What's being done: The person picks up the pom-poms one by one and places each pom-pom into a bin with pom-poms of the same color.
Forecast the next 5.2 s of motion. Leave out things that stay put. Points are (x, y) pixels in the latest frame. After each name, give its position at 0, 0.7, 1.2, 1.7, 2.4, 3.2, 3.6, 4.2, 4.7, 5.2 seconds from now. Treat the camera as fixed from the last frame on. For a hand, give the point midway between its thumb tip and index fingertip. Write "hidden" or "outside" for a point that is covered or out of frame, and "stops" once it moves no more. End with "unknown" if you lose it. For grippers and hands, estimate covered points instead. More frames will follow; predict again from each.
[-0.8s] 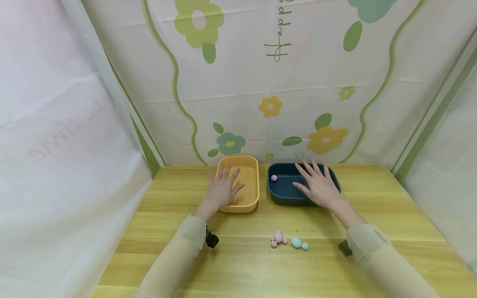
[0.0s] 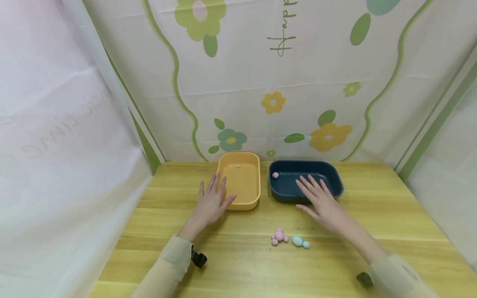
large light blue pom-pom: (297, 241) (297, 241) (297, 241) (297, 241) (297, 238) (298, 228) (296, 221) (289, 213) (282, 208) (274, 196)
right hand: (298, 195) (292, 225) (293, 241) (293, 243) (296, 242) (300, 232) (298, 224) (289, 216) (283, 212) (274, 199)

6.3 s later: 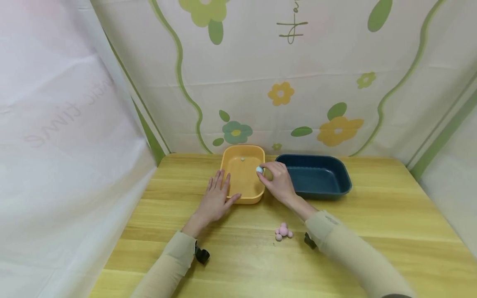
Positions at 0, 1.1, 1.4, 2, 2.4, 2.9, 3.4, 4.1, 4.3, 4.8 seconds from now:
large light blue pom-pom: (259, 170) (244, 179) (240, 181) stops
small light blue pom-pom: (311, 239) (311, 239) (311, 239) (311, 239) (311, 239) (311, 239) (311, 239) (310, 239) (311, 239) (309, 225)
right hand: (259, 171) (252, 169) (254, 174) (267, 195) (287, 215) (305, 230) (310, 242) (310, 242) (310, 242) (310, 230)

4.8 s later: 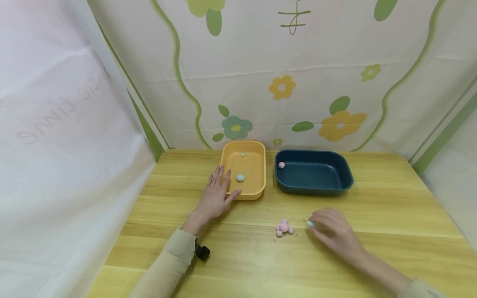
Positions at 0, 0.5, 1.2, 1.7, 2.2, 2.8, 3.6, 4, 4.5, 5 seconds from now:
small light blue pom-pom: (310, 223) (306, 209) (295, 192) (279, 174) (266, 165) (255, 159) (247, 153) stops
right hand: (311, 228) (306, 213) (295, 195) (279, 176) (265, 167) (255, 160) (279, 170) (308, 170) (332, 172) unknown

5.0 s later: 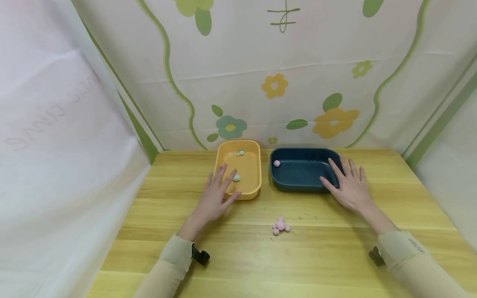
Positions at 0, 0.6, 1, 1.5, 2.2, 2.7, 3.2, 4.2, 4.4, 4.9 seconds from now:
large pink pom-pom: (280, 225) (280, 225) (280, 225) (280, 225) (281, 226) (280, 226) (279, 224) (283, 197) (283, 188) (288, 177)
medium pink pom-pom: (281, 219) (281, 219) (281, 219) (281, 219) hidden hidden hidden (284, 191) (285, 183) (289, 172)
left hand: (238, 183) (255, 197) (265, 209) (279, 223) (284, 230) (283, 229) (282, 228) (285, 200) (286, 190) (292, 179)

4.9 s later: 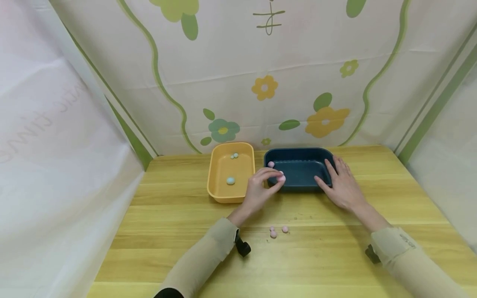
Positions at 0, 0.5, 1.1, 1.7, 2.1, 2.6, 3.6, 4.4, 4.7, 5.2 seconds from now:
large pink pom-pom: (281, 178) (287, 183) (284, 193) (284, 184) (286, 179) (289, 173) (279, 182) stops
medium pink pom-pom: (281, 173) (289, 180) (286, 212) stops
left hand: (285, 180) (290, 186) (288, 194) (288, 186) (289, 180) (292, 174) (287, 179) (271, 219) (271, 231) (271, 231)

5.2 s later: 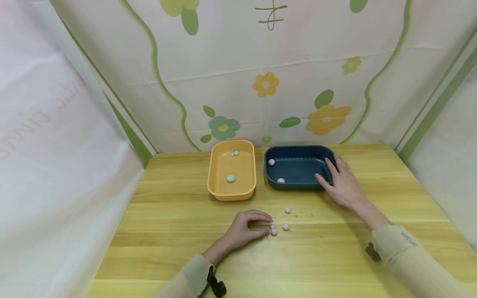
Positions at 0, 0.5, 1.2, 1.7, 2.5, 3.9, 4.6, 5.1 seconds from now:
tiny pink pom-pom: (272, 226) (273, 228) (270, 218) (271, 202) (282, 181) hidden (290, 172) (290, 172)
left hand: (272, 229) (275, 233) (272, 219) (273, 204) (283, 184) (287, 159) (282, 178) (277, 199)

